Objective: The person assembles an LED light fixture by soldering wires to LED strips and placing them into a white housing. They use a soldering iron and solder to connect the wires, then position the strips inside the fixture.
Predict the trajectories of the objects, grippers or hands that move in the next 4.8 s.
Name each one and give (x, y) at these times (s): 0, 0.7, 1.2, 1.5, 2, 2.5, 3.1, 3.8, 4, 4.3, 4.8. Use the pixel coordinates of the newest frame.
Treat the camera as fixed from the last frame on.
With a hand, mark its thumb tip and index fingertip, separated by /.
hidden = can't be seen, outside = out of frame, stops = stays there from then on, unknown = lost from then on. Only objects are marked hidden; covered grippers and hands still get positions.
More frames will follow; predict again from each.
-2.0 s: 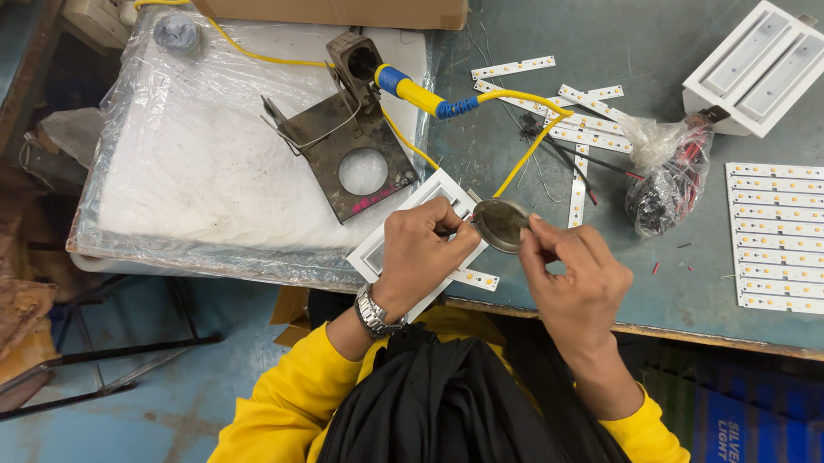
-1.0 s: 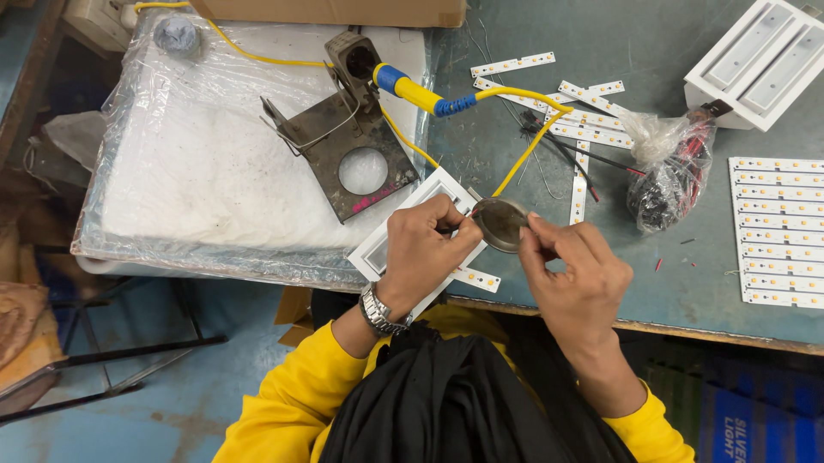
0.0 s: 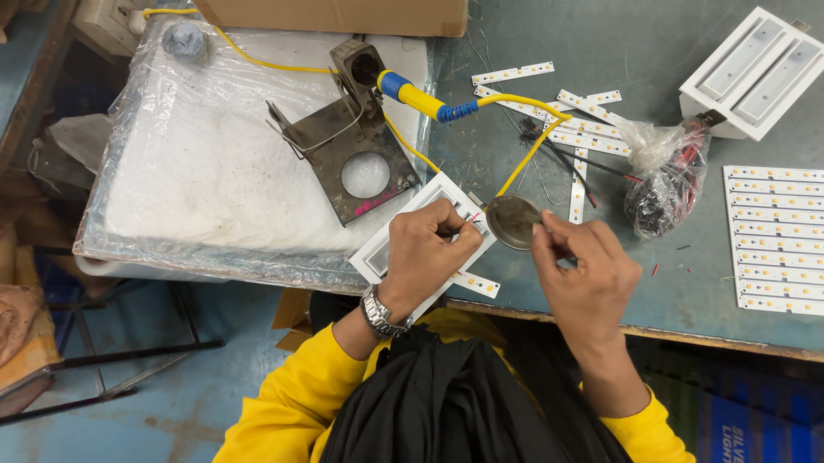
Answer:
round metal flux tin: (515, 221) (507, 226) (516, 221) (548, 203) (566, 190) (567, 193) (534, 217) (493, 224) (487, 229) stops
black and red lead wire: (469, 221) (477, 216) (476, 221) (485, 203) (469, 198) (469, 192) (482, 207) (455, 233) (453, 230) stops
left hand: (471, 229)/(458, 233) (474, 224)/(460, 232) (478, 222)/(468, 225) (480, 212)/(478, 206) (464, 212)/(465, 191) (463, 206)/(462, 188) (477, 225)/(482, 207) (448, 237)/(446, 241) (451, 234)/(444, 240) (456, 231)/(447, 236) (459, 228)/(450, 234)
right hand: (539, 226)/(549, 214) (531, 229)/(541, 216) (545, 226)/(556, 210) (581, 216)/(591, 208) (591, 189)/(603, 172) (595, 196)/(608, 181) (569, 224)/(581, 215) (529, 233)/(539, 215) (521, 241)/(532, 223) (519, 239)/(529, 222) (516, 242)/(525, 226)

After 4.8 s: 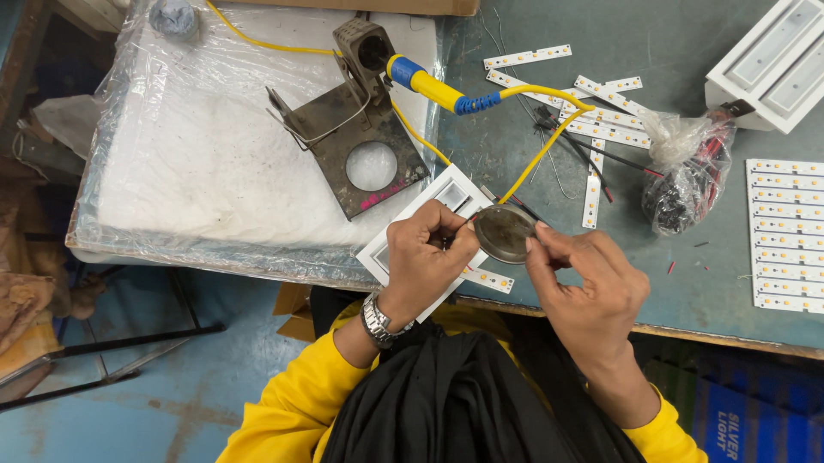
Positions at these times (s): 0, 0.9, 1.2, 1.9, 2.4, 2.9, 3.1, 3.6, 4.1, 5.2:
round metal flux tin: (505, 233) (493, 193) (411, 144) (385, 146) stops
black and red lead wire: (466, 223) (427, 240) (424, 229) (435, 214) (466, 202) (472, 199) (475, 179) (466, 188) (424, 212) (448, 184)
left hand: (472, 225)/(462, 230) (419, 245)/(419, 243) (424, 248)/(418, 245) (436, 230)/(427, 228) (466, 212)/(459, 203) (466, 213)/(463, 200) (458, 197)/(464, 180) (453, 186)/(460, 189) (405, 216)/(406, 215) (443, 187)/(437, 188)
right hand: (533, 240)/(543, 225) (529, 183)/(535, 168) (437, 121)/(439, 110) (568, 208)/(553, 209) (631, 282)/(617, 283) (639, 297)/(625, 295) (603, 300)/(589, 300) (634, 261)/(627, 257) (586, 240)/(589, 228) unknown

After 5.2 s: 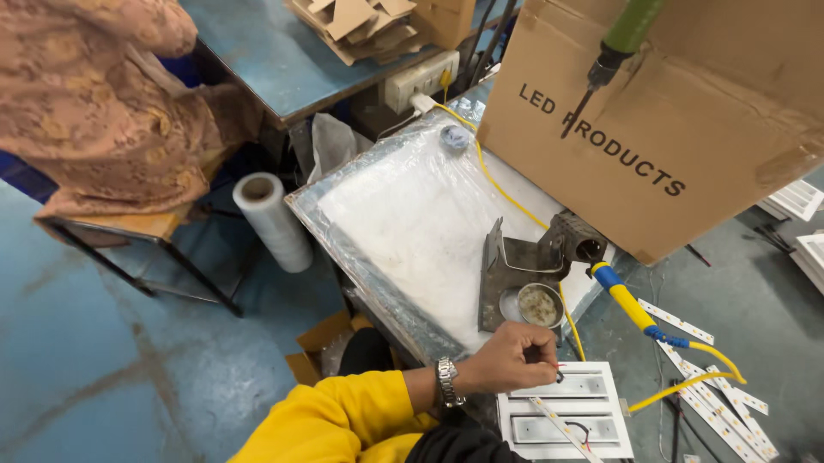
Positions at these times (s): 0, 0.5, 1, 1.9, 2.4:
black and red lead wire: (559, 373) (570, 373) (556, 374) (548, 393) (566, 397)
white LED strip: hidden hidden (666, 436) (580, 431) (600, 438)
left hand: (553, 372)/(547, 369) (560, 378)/(557, 373) (543, 368)/(546, 367) (537, 407)/(540, 399) (550, 437)/(553, 430)

